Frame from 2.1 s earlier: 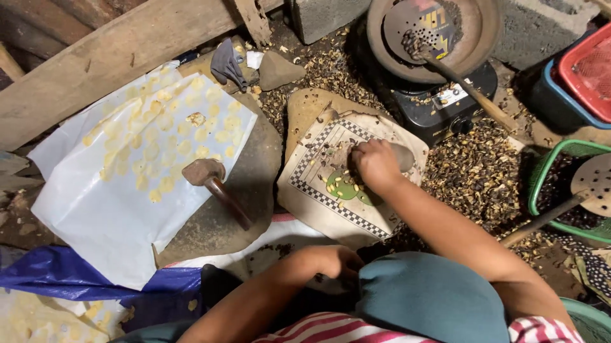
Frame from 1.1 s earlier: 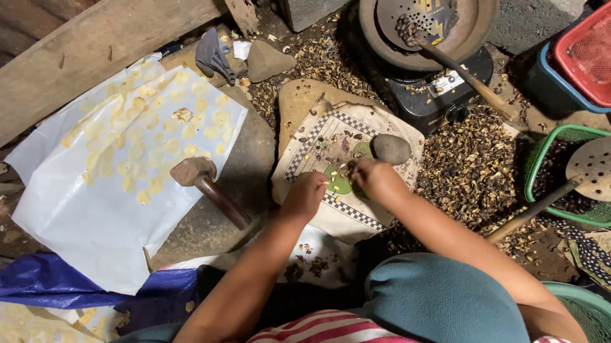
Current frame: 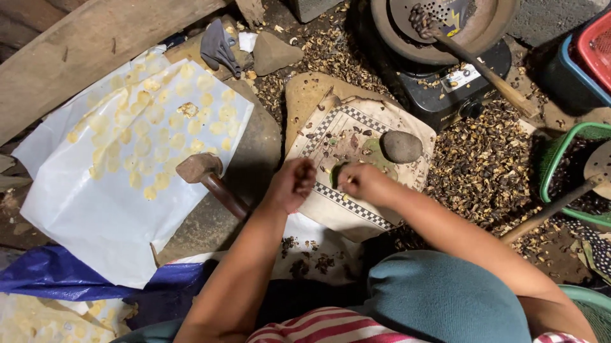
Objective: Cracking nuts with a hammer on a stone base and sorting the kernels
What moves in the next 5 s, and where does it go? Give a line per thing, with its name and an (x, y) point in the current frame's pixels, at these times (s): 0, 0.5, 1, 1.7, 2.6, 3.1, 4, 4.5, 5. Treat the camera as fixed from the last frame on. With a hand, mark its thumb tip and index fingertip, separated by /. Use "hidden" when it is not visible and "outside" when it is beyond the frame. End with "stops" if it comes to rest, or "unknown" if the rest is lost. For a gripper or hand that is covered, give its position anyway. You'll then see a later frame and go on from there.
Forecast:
hammer with wooden handle: (212, 182) (212, 182) (212, 182) (229, 165) (209, 157) (222, 142) (185, 171) (214, 153) (225, 170)
handful of pale yellow kernels: (335, 182) (327, 187) (317, 194) hidden (120, 210) stops
left hand: (304, 161)/(311, 165) (330, 176)/(330, 173) (326, 166)/(336, 168) (145, 184)/(145, 178) (199, 172)/(196, 165) (144, 194)/(136, 185) (199, 177)/(192, 176) (127, 201)/(116, 192) (179, 198)/(174, 188)
right hand: (345, 188)/(344, 185) (357, 199)/(351, 192) (329, 190)/(314, 185) (217, 180)/(234, 160) (193, 172)/(197, 176) (210, 166)/(233, 147) (164, 187)/(171, 198) (207, 178)/(225, 163) (215, 184)/(234, 169)

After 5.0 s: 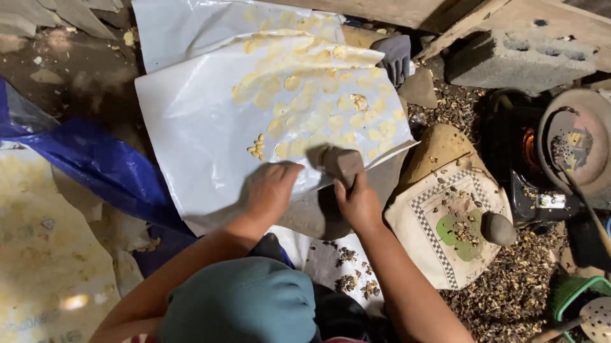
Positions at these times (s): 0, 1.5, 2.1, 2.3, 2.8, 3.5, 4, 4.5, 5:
hammer with wooden handle: (346, 175) (382, 196) (346, 187) (326, 198) (355, 179) (328, 182) (325, 179) (338, 179) (324, 153)
left hand: (297, 172)/(303, 162) (311, 186)/(311, 180) (273, 146)/(271, 133) (274, 148)/(273, 140) (307, 170)/(303, 167) (274, 152)/(276, 145) (259, 149)/(265, 140) (288, 164)/(293, 149) (268, 161)/(262, 147)
right hand: (338, 183)/(357, 181) (361, 202)/(363, 206) (331, 198)/(352, 202) (319, 206)/(338, 204) (342, 191)/(358, 195) (319, 192)/(339, 191) (317, 187)/(335, 181) (322, 183)/(322, 171) (314, 171)/(334, 168)

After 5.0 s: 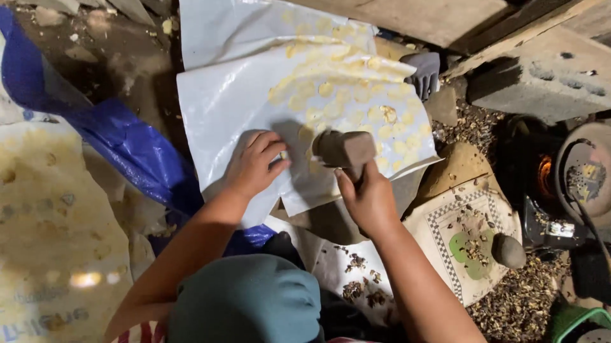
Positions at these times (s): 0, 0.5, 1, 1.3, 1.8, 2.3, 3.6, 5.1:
hammer with wooden handle: (351, 164) (341, 166) (311, 153) (310, 134) (329, 154) (373, 94) (295, 133) (427, 226)
left hand: (288, 164)/(284, 149) (280, 146)/(278, 143) (267, 147)/(268, 137) (274, 151)/(265, 127) (274, 133)/(274, 121) (295, 125)/(287, 89) (257, 159)/(260, 151) (249, 161)/(258, 147)
right hand: (335, 180)/(354, 179) (331, 179)/(348, 177) (307, 161)/(324, 155) (306, 150)/(324, 146) (322, 168)/(339, 166) (349, 114)/(350, 116) (290, 150)/(309, 145) (423, 214)/(426, 218)

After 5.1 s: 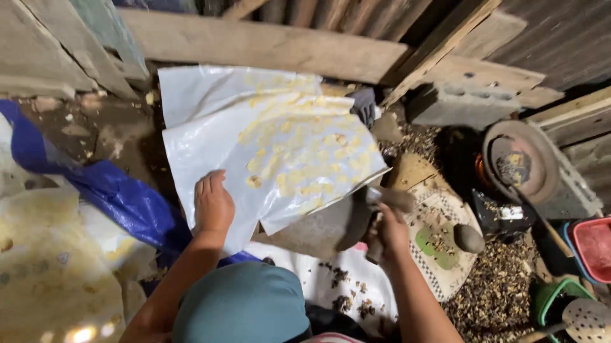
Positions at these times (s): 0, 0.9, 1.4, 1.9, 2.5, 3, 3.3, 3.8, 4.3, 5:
hammer with wooden handle: (385, 214) (421, 265) stops
white plastic sheet with flattened kernels: (267, 152) (289, 161) (282, 166) (292, 183) (170, 199) (227, 174) (233, 172) (257, 194) (235, 187) (239, 203)
left hand: (220, 185)/(226, 171) (261, 230)/(266, 225) (253, 250)/(255, 253) (160, 150)/(167, 156) (39, 306)/(33, 299) (238, 237)/(243, 236) (248, 245)/(251, 225) (130, 216)/(87, 204) (74, 275)/(71, 265) (104, 299)/(105, 290)
right hand: (379, 205)/(385, 210) (332, 234)/(321, 248) (344, 253)/(340, 265) (380, 278)/(384, 282) (345, 228)/(344, 230) (219, 276)/(211, 229) (265, 220)/(249, 216) (391, 258)/(378, 245) (356, 253)/(350, 249) (354, 267)/(352, 258)

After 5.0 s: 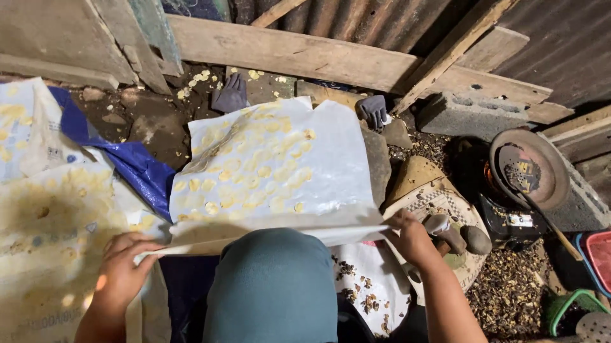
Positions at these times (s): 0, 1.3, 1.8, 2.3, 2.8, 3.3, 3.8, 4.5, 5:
hammer with wooden handle: (442, 240) (421, 215) (318, 176) (310, 185) (310, 185) (349, 175) (375, 172) stops
white plastic sheet with flattened kernels: (272, 181) (262, 172) stops
perforated ladle with yellow markings: (525, 195) (525, 195) (525, 195) (525, 195) (525, 195) (523, 187) (530, 196) (488, 201) (530, 185)
right hand: (383, 234)/(379, 227) (407, 216)/(418, 222) (327, 191)/(325, 183) (406, 213)/(402, 200) (511, 226)/(520, 229) (523, 228)/(516, 222) (533, 236)/(527, 229) (511, 258)/(503, 246) (522, 224)/(526, 217)

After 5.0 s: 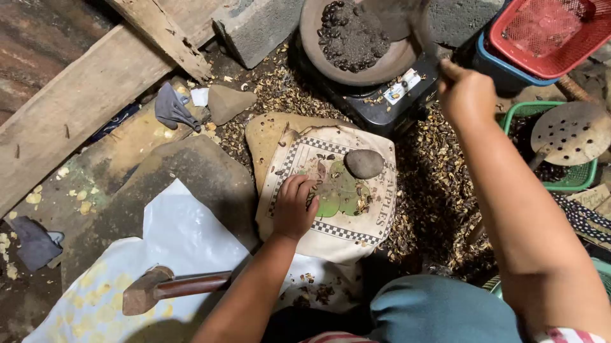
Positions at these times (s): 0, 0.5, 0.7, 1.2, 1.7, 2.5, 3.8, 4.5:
round grey stone: (364, 163) (364, 163) (364, 163) (364, 163) (364, 163) (354, 175) (339, 198) (337, 203)
perforated ladle with yellow markings: (416, 21) (406, 49) (364, 64) (413, 24) (384, 39) (360, 56) stops
left hand: (317, 199)/(315, 182) (319, 199)/(313, 179) (320, 200)/(313, 180) (320, 199)/(312, 179) (320, 200)/(311, 180) (320, 202)/(310, 186) (326, 204)/(319, 197) (307, 208)/(304, 198)
right hand: (446, 82)/(447, 64) (446, 88)/(442, 72) (415, 93)/(410, 85) (442, 95)/(443, 72) (436, 107)/(431, 86) (359, 185)/(351, 160) (341, 208)/(342, 185) (338, 209)/(333, 189)

